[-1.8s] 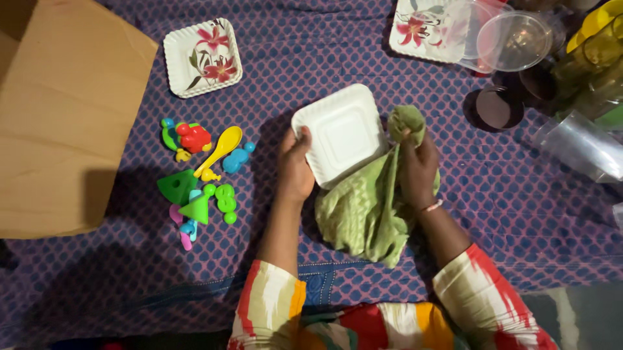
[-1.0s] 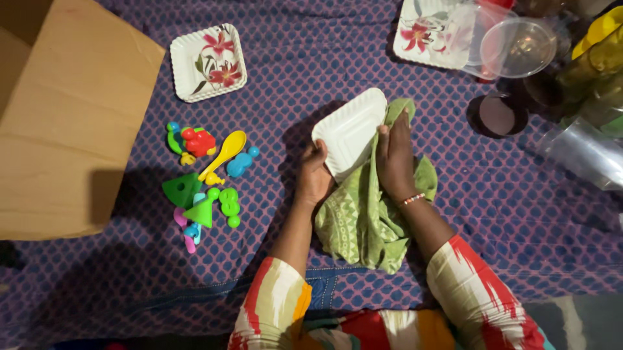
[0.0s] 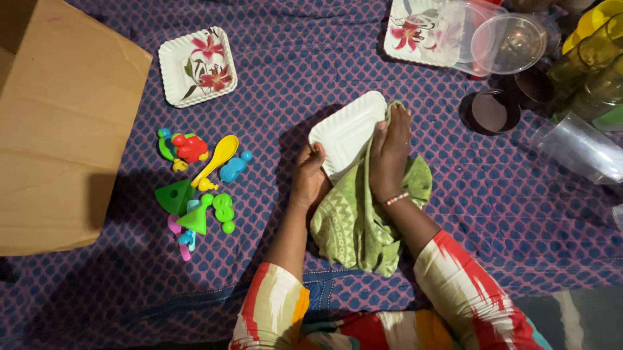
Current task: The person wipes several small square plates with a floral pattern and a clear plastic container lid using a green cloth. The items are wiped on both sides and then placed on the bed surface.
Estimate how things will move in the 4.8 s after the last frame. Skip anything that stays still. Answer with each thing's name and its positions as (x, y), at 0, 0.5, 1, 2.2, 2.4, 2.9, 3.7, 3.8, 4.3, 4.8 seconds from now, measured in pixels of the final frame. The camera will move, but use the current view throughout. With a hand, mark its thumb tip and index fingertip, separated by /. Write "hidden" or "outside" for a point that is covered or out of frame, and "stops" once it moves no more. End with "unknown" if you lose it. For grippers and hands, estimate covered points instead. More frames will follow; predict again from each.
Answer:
square white floral plate: (351, 136) (349, 135) (340, 140) (345, 132) (344, 131) (350, 136) (338, 141) (338, 139) (343, 139) (335, 139)
green patterned cloth: (364, 210) (360, 220) (364, 211) (362, 220) (360, 219) (359, 209) (358, 219) (354, 223) (356, 219) (360, 211)
left hand: (319, 145)/(321, 152) (299, 140)/(318, 134) (303, 143)/(317, 130) (296, 141)/(321, 132) (296, 140)/(321, 131) (311, 143)/(317, 130) (304, 141)/(314, 130) (303, 142)/(312, 132) (300, 146)/(315, 138) (299, 142)/(316, 130)
right hand: (381, 123)/(392, 106) (315, 163)/(311, 142) (364, 135)/(367, 117) (342, 193)/(326, 167) (336, 186)/(322, 162) (320, 135)/(322, 114) (360, 175)/(371, 148) (353, 187)/(356, 157) (312, 162)/(312, 133) (350, 143)/(360, 122)

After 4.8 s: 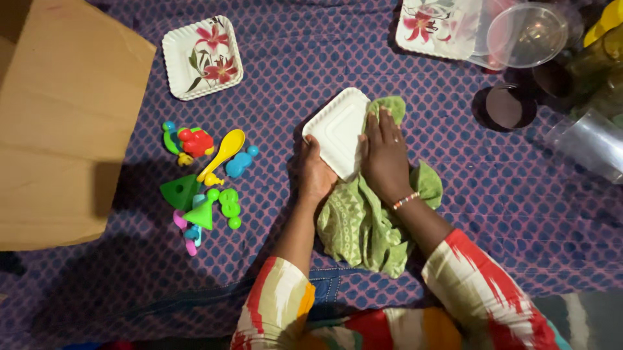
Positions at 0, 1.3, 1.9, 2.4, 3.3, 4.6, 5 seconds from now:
square white floral plate: (346, 133) (346, 133) (346, 117) (346, 113) (275, 75) (202, 51) (217, 59)
green patterned cloth: (370, 208) (371, 209) (367, 216) (372, 221) (373, 220) (375, 219) (380, 216)
left hand: (309, 136)/(326, 123) (329, 141)/(330, 121) (323, 140)/(321, 119) (324, 140)/(318, 119) (279, 113)/(278, 94) (216, 92)/(223, 73) (322, 72)/(322, 58)
right hand: (362, 137)/(373, 115) (380, 130)/(384, 112) (376, 170)/(374, 151) (358, 191)/(349, 172) (352, 180)/(350, 168) (355, 178)/(351, 164) (377, 155)/(376, 140)

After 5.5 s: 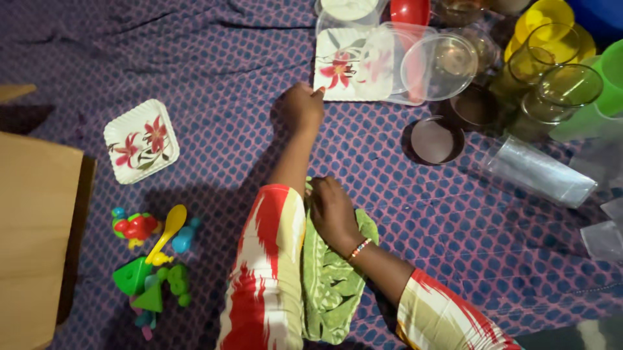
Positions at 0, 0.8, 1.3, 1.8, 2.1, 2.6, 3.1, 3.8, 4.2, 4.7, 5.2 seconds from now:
square white floral plate: (353, 64) (327, 82) (249, 144) (278, 200) (305, 190) (308, 190) (296, 187) (287, 194) (289, 187) (292, 184) (294, 184)
green patterned cloth: (333, 268) (319, 270) (314, 268) (309, 267) (308, 268) (309, 268) (308, 265) (308, 265) (300, 270) (301, 275) (305, 263)
left hand: (326, 89)/(315, 95) (296, 94)/(290, 97) (209, 164)/(207, 166) (225, 197)/(240, 188) (251, 185)/(262, 171) (245, 188)/(269, 177) (240, 187)/(259, 177) (240, 191)/(253, 178) (232, 186)/(253, 171) (231, 188)/(253, 173) (235, 185)/(259, 171)
right hand: (310, 194)/(313, 184) (312, 191)/(316, 186) (313, 191)/(317, 186) (350, 179)/(355, 173) (276, 196)/(273, 186) (265, 221)/(256, 206) (295, 234)/(287, 209) (280, 211)/(285, 179) (279, 245)/(271, 226) (289, 257)/(275, 239) (264, 219)/(269, 184)

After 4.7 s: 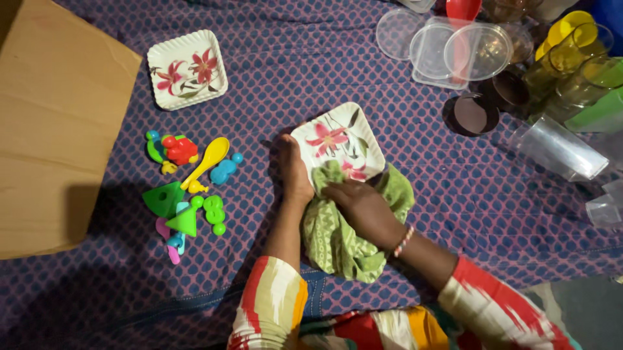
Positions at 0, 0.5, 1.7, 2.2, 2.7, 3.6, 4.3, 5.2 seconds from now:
square white floral plate: (338, 147) (337, 148) (344, 153) (341, 155) (341, 153) (342, 153) (341, 153) (345, 158)
green patterned cloth: (350, 224) (353, 214) (355, 221) (357, 215) (356, 223) (355, 223) (355, 223) (358, 213)
left hand: (284, 140)/(301, 132) (287, 139)/(303, 133) (290, 140)/(312, 137) (296, 141)/(309, 141) (287, 141)/(281, 143) (288, 140)/(301, 139) (284, 141)/(310, 140) (298, 142)/(309, 148)
right hand: (340, 206)/(329, 189) (319, 169)/(327, 138) (311, 185)/(310, 159) (344, 164)/(353, 137) (316, 202)/(316, 186) (313, 193)/(312, 165) (303, 185)/(305, 151) (326, 157)/(344, 122)

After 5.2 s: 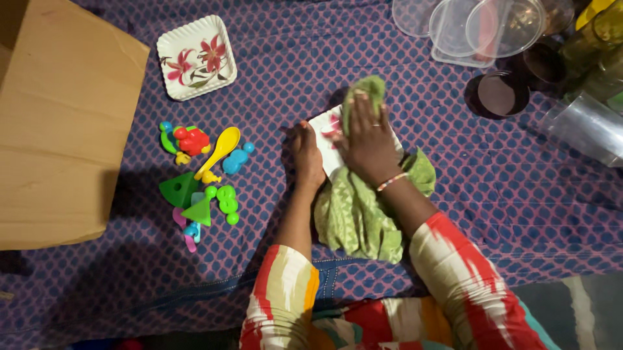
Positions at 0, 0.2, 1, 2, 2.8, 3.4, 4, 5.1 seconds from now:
green patterned cloth: (366, 196) (368, 198) (359, 215) (365, 212) (368, 212) (367, 203) (362, 213) (367, 203)
left hand: (304, 124)/(316, 130) (307, 125)/(317, 129) (296, 125)/(311, 128) (300, 125)/(306, 121) (303, 122)/(319, 123) (299, 122)/(312, 128) (301, 125)/(314, 133) (332, 176)/(347, 170)
right hand: (332, 139)/(351, 101) (349, 153)/(370, 114) (334, 197)/(348, 187) (333, 196)/(328, 163) (347, 197)/(353, 166) (333, 155)/(339, 117) (351, 190)/(361, 178) (430, 137)/(425, 144)

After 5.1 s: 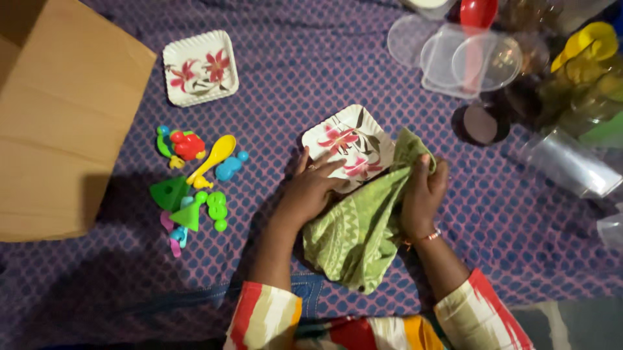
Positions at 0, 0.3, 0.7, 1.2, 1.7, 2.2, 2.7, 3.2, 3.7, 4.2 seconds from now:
square white floral plate: (349, 148) (341, 132) (352, 149) (346, 149) (353, 147) (355, 149) (340, 151) (343, 142) stops
left hand: (330, 189)/(345, 185) (316, 148)/(316, 143) (303, 138)/(316, 142) (302, 140)/(310, 139) (305, 140)/(315, 141) (305, 143)/(316, 143) (298, 142)/(310, 134) (296, 137)/(319, 132) (301, 138)/(311, 131) (307, 139)/(312, 130)
right hand: (425, 158)/(420, 164) (465, 163)/(456, 166) (315, 181)/(326, 142) (339, 161)/(346, 133) (336, 143)/(334, 126) (315, 162)/(312, 146) (362, 140)/(367, 125) (313, 166)/(312, 145) (346, 194)/(328, 169) (318, 158)/(313, 137)

